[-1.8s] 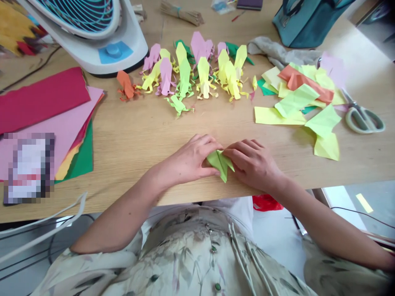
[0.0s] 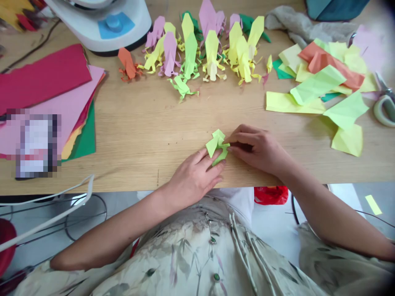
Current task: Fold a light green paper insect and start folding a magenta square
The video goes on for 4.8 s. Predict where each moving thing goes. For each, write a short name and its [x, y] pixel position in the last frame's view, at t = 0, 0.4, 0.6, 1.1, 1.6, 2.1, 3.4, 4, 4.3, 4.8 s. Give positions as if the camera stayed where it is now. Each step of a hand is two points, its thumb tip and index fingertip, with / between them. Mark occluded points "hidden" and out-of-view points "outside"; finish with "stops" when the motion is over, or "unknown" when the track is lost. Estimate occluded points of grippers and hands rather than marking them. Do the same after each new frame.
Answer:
left hand: [221, 178]/[226, 165] [220, 177]/[225, 166] [220, 177]/[225, 166] [221, 178]/[225, 165] [220, 176]/[224, 164] [220, 177]/[224, 165] [228, 192]/[222, 165] [205, 155]/[210, 149] [206, 145]/[210, 147] [209, 140]/[209, 140]
right hand: [232, 148]/[226, 148] [228, 143]/[231, 148] [227, 141]/[229, 146] [226, 141]/[226, 138] [227, 141]/[224, 131] [233, 160]/[224, 149] [221, 154]/[210, 146] [219, 147]/[213, 147] [220, 145]/[217, 147] [227, 145]/[221, 140]

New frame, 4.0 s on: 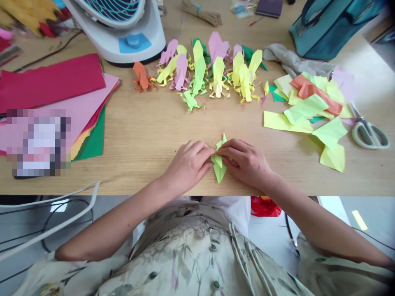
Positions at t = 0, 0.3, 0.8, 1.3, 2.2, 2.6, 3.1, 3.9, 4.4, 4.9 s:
left hand: [210, 163]/[215, 158] [211, 153]/[213, 156] [213, 149]/[212, 150] [214, 151]/[214, 150] [213, 178]/[219, 156] [214, 182]/[220, 155] [217, 182]/[220, 158] [238, 173]/[237, 144] [226, 191]/[228, 160] [231, 168]/[221, 154]
right hand: [223, 156]/[217, 156] [223, 155]/[220, 156] [230, 155]/[225, 150] [227, 156]/[218, 152] [225, 157]/[215, 147] [219, 162]/[214, 142] [223, 154]/[218, 136] [258, 176]/[270, 149] [255, 175]/[257, 158] [254, 174]/[255, 158]

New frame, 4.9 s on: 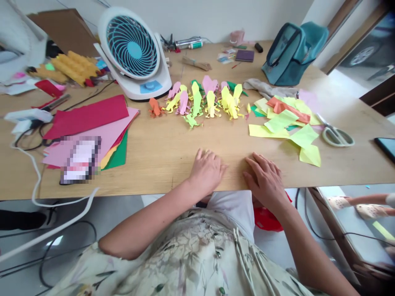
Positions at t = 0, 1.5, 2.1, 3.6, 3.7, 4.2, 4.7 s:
light green folded origami paper: hidden [209, 180] [204, 145] [208, 156] [209, 154] [211, 139] [210, 139]
left hand: [227, 168]/[218, 159] [233, 158]/[222, 139] [234, 160]/[230, 141] [203, 123]/[207, 123] [206, 125]/[210, 128] [215, 137]/[213, 138] [216, 138]/[208, 140]
right hand: [246, 173]/[246, 160] [241, 169]/[238, 157] [239, 168]/[238, 156] [216, 149]/[206, 149] [218, 145]/[207, 144] [224, 134]/[217, 121] [213, 142]/[217, 146]

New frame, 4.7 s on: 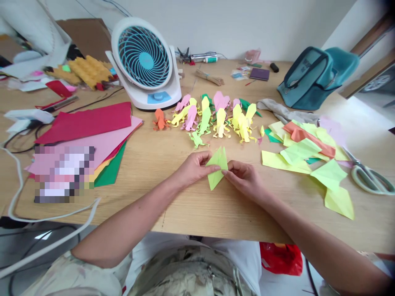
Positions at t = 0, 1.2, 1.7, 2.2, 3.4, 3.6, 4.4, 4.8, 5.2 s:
light green folded origami paper: [217, 167] [223, 166] [216, 181] [217, 182] [216, 199] [215, 198] [214, 198] [216, 193] [212, 193]
left hand: [225, 169]/[215, 167] [226, 170]/[220, 163] [215, 181]/[214, 172] [216, 182]/[218, 177] [219, 241]/[219, 198] [218, 239]/[219, 197] [210, 217]/[215, 193] [208, 205]/[211, 200] [207, 207]/[210, 202]
right hand: [221, 173]/[225, 176] [228, 172]/[229, 171] [224, 170]/[223, 166] [227, 177]/[223, 179] [221, 228]/[222, 196] [220, 227]/[222, 197] [216, 209]/[216, 212] [219, 209]/[216, 213] [219, 203]/[218, 209]

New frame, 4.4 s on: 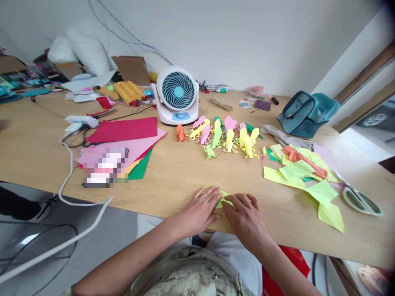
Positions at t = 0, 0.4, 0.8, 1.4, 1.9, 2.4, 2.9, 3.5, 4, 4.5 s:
left hand: [219, 215]/[224, 196] [218, 204]/[220, 201] [218, 204]/[220, 201] [215, 209]/[217, 208] [215, 210]/[214, 211] [214, 211]/[218, 210] [215, 211]/[216, 212] [217, 210]/[216, 211] [217, 209]/[217, 209] [217, 206]/[216, 208]
right hand: [225, 208]/[224, 211] [227, 207]/[224, 211] [227, 202]/[226, 208] [227, 209]/[225, 212] [228, 213]/[219, 204] [230, 210]/[226, 212] [229, 210]/[225, 213] [227, 205]/[227, 212] stops

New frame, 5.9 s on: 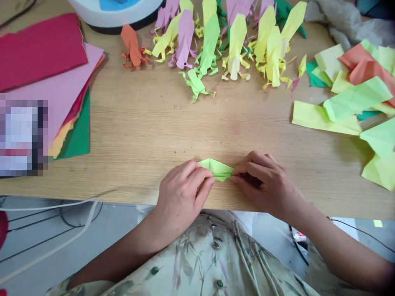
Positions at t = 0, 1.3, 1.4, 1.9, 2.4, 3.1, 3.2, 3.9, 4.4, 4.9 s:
light green folded origami paper: [215, 169] [217, 169] [217, 169] [219, 169] [219, 170] [211, 170] [208, 170] stops
left hand: [211, 177]/[211, 181] [208, 176]/[205, 179] [208, 175]/[203, 178] [209, 175]/[211, 175] [206, 174]/[207, 178] [203, 181]/[208, 183] [200, 185]/[209, 183] [206, 196]/[214, 182] [209, 203]/[217, 181] [208, 202]/[223, 179]
right hand: [235, 175]/[235, 178] [233, 173]/[235, 179] [232, 173]/[236, 179] [243, 174]/[238, 178] [242, 173]/[240, 179] [242, 171]/[240, 178] [242, 171]/[240, 178] [242, 172]/[241, 178] [242, 172]/[241, 178] [259, 175]/[251, 174]

